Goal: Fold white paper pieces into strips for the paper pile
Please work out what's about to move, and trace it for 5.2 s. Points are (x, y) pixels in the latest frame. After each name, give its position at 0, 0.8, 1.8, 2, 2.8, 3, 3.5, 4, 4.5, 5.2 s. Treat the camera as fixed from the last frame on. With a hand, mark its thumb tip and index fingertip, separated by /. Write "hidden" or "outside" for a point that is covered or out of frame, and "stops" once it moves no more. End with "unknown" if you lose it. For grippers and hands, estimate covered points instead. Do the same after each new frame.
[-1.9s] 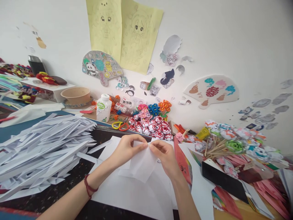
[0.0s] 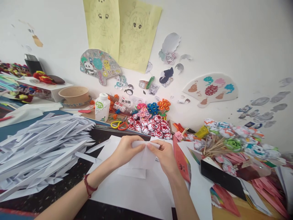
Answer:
white paper piece: (144, 156) (144, 156) (149, 146) (153, 145) (152, 150) hidden hidden hidden hidden hidden
white paper piece: hidden hidden (135, 162) (135, 162) (135, 162) (135, 162) (135, 162) (137, 158) (143, 140) (145, 144)
left hand: (145, 144)/(147, 146) (145, 141)/(146, 145) (144, 147)/(151, 141) (148, 148)/(153, 139) (134, 155)/(130, 144) (132, 153)/(131, 145) (132, 152)/(130, 143) (133, 151)/(135, 137) (148, 144)/(144, 129) (147, 141)/(147, 142)
right hand: (149, 145)/(148, 145) (151, 143)/(150, 143) (149, 146)/(150, 148) (152, 144)/(153, 140) (163, 151)/(154, 144) (147, 151)/(142, 147) (140, 153)/(140, 147) (139, 150)/(141, 147) (152, 142)/(152, 137) (150, 141)/(150, 145)

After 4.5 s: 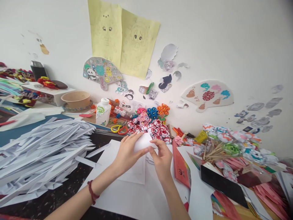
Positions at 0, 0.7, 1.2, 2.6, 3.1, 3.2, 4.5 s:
white paper piece: (143, 144) (145, 147) (146, 151) (145, 159) hidden (149, 158) (148, 147)
left hand: (147, 149)/(144, 134) (146, 146)/(147, 147) (145, 144)/(145, 146) (141, 140)/(141, 146) (143, 142)/(137, 151) (143, 142)/(137, 151) (146, 148)/(141, 155)
right hand: (151, 146)/(151, 142) (149, 146)/(150, 150) (150, 145)/(149, 149) (149, 147)/(149, 155) (150, 146)/(152, 155) (151, 146)/(152, 155) (160, 142)/(160, 151)

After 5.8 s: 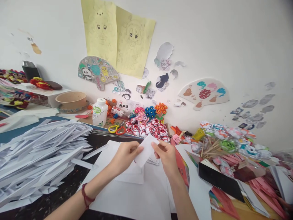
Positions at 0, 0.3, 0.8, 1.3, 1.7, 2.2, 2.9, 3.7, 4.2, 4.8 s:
white paper piece: (146, 150) (144, 157) (143, 158) (143, 157) (148, 149) (145, 156) (146, 168) (142, 146) (142, 154) (144, 154)
left hand: (144, 147)/(139, 155) (140, 148)/(141, 154) (140, 152)/(141, 156) (139, 151)/(139, 155) (133, 146)/(133, 149) (142, 146)/(142, 150) (143, 153)/(142, 159) (132, 136)/(132, 139) (141, 146)/(143, 143) (140, 149)/(140, 154)
right hand: (153, 144)/(156, 153) (147, 149)/(146, 151) (148, 151)/(144, 154) (149, 151)/(144, 154) (162, 146)/(158, 148) (151, 150)/(148, 152) (148, 158)/(149, 163) (157, 147)/(155, 151) (144, 147)/(138, 144) (150, 150)/(142, 151)

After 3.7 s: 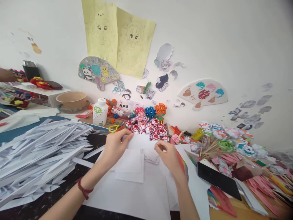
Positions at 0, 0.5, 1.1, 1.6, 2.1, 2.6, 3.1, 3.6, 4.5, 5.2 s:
white paper piece: (142, 145) (143, 153) (144, 153) (150, 147) (144, 157) (145, 162) (146, 149) (144, 145) (142, 140) (141, 156)
left hand: (133, 135)/(133, 138) (142, 146)/(144, 143) (140, 148)/(140, 153) (132, 142)/(134, 146) (142, 146)/(141, 151) (141, 150)/(140, 156) (135, 141)/(135, 144) (145, 148)/(143, 132) (144, 145)/(142, 128) (136, 140)/(138, 131)
right hand: (157, 147)/(155, 151) (144, 146)/(139, 144) (150, 149)/(143, 150) (164, 146)/(157, 146) (148, 148)/(145, 150) (148, 155)/(146, 159) (154, 145)/(151, 142) (142, 147)/(142, 135) (148, 145)/(145, 134) (150, 144)/(145, 140)

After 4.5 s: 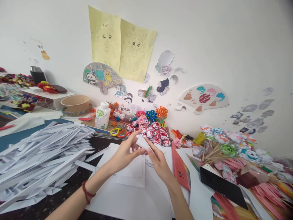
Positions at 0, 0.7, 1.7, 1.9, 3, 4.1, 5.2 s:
white paper piece: (143, 144) (142, 159) (144, 156) (141, 162) (141, 177) (140, 162) (144, 146)
left hand: (145, 149)/(143, 131) (138, 144)/(140, 134) (143, 146)/(146, 137) (143, 148)/(144, 145) (145, 154)/(146, 159) (141, 144)/(141, 147) (139, 140)/(139, 140)
right hand: (149, 148)/(147, 137) (151, 147)/(146, 143) (151, 146)/(146, 143) (148, 150)/(145, 151) (147, 155)/(146, 160) (151, 149)/(150, 148) (152, 150)/(150, 143)

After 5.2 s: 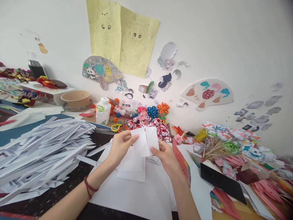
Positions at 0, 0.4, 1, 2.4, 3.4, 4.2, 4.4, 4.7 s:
white paper piece: (145, 142) (150, 138) (151, 139) (161, 142) (158, 141) stops
white paper piece: (133, 162) (133, 162) (133, 162) (133, 162) (133, 162) (138, 162) (141, 147) (143, 149)
left hand: (139, 136)/(140, 136) (145, 142)/(145, 142) (143, 140)/(140, 143) (139, 158)/(140, 148) (141, 168)/(140, 154) (136, 156)/(141, 143) (141, 148)/(142, 138) (146, 145)/(146, 140)
right hand: (153, 146)/(151, 139) (155, 143)/(153, 139) (156, 143)/(155, 138) (162, 143)/(166, 153) (150, 147)/(147, 150) (150, 147)/(147, 149) (148, 147)/(145, 145) (149, 144)/(148, 146)

